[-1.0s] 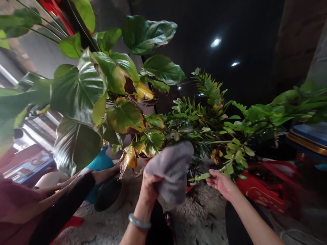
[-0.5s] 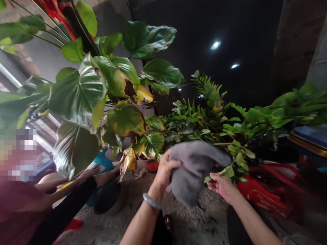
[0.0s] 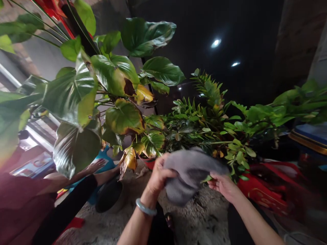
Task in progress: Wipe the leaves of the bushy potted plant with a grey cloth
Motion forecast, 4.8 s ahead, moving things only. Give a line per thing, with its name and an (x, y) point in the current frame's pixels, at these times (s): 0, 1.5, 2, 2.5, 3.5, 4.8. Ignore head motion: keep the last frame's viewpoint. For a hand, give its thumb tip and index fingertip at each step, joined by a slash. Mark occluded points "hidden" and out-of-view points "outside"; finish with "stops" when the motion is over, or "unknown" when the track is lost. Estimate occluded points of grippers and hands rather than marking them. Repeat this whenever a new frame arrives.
grey cloth: (188, 174) (196, 186) (197, 187) (194, 194) (177, 183) (196, 169)
left hand: (176, 173)/(174, 164) (183, 172)/(185, 165) (185, 175)/(189, 168) (181, 179)/(183, 171) (169, 170)/(167, 166) (186, 159)/(187, 151)

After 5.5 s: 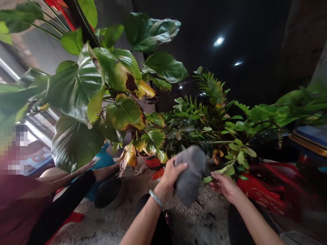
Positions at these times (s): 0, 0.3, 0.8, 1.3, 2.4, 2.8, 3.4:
grey cloth: (190, 174) (165, 148) (165, 159) (165, 176) (192, 146) (193, 174) (177, 146)
left hand: (189, 163)/(186, 157) (157, 148)/(158, 142) (153, 154)/(154, 152) (155, 166)/(157, 162) (182, 146)/(181, 138) (184, 165)/(185, 155) (167, 149)/(166, 140)

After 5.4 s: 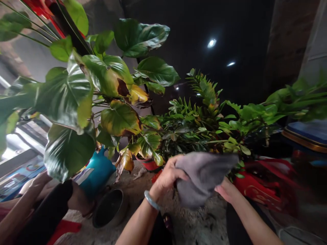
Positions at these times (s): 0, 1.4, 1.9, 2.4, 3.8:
grey cloth: (200, 176) hidden hidden hidden (182, 177)

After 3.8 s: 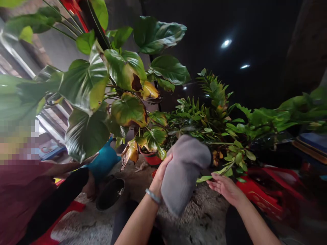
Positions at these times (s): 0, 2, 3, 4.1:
grey cloth: (184, 171) (202, 177) (179, 187) (207, 168)
left hand: (176, 148)/(181, 148) (197, 165)/(196, 157) (170, 174)/(172, 166) (202, 160)/(201, 153)
right hand: (210, 176)/(214, 175) (213, 178)/(219, 180) (211, 178)/(215, 177) (212, 178)/(215, 178)

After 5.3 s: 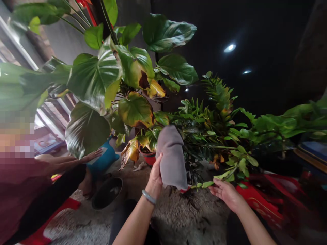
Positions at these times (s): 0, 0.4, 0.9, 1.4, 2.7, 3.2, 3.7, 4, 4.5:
grey cloth: (172, 157) (191, 155) (198, 168) (179, 171) (189, 148) (203, 142) (201, 149) (203, 198) (199, 206)
left hand: (164, 155)/(167, 157) (185, 150)/(184, 150) (190, 163)/(189, 156) (172, 165)/(172, 161) (181, 144)/(180, 144) (200, 141)/(194, 137) (194, 147)/(191, 141) (203, 185)/(200, 177) (200, 191)/(197, 183)

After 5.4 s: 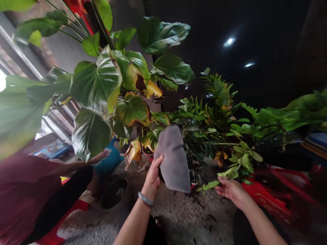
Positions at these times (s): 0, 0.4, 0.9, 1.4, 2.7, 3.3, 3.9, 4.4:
grey cloth: (173, 159) (171, 159) (184, 170) (207, 173) (197, 154) (194, 179) (193, 188) (191, 179)
left hand: (164, 158)/(162, 157) (162, 159)/(161, 155) (174, 165)/(174, 159) (202, 170)/(201, 158) (197, 153)/(194, 146) (196, 171)/(194, 163) (194, 179)/(192, 171) (181, 180)/(186, 179)

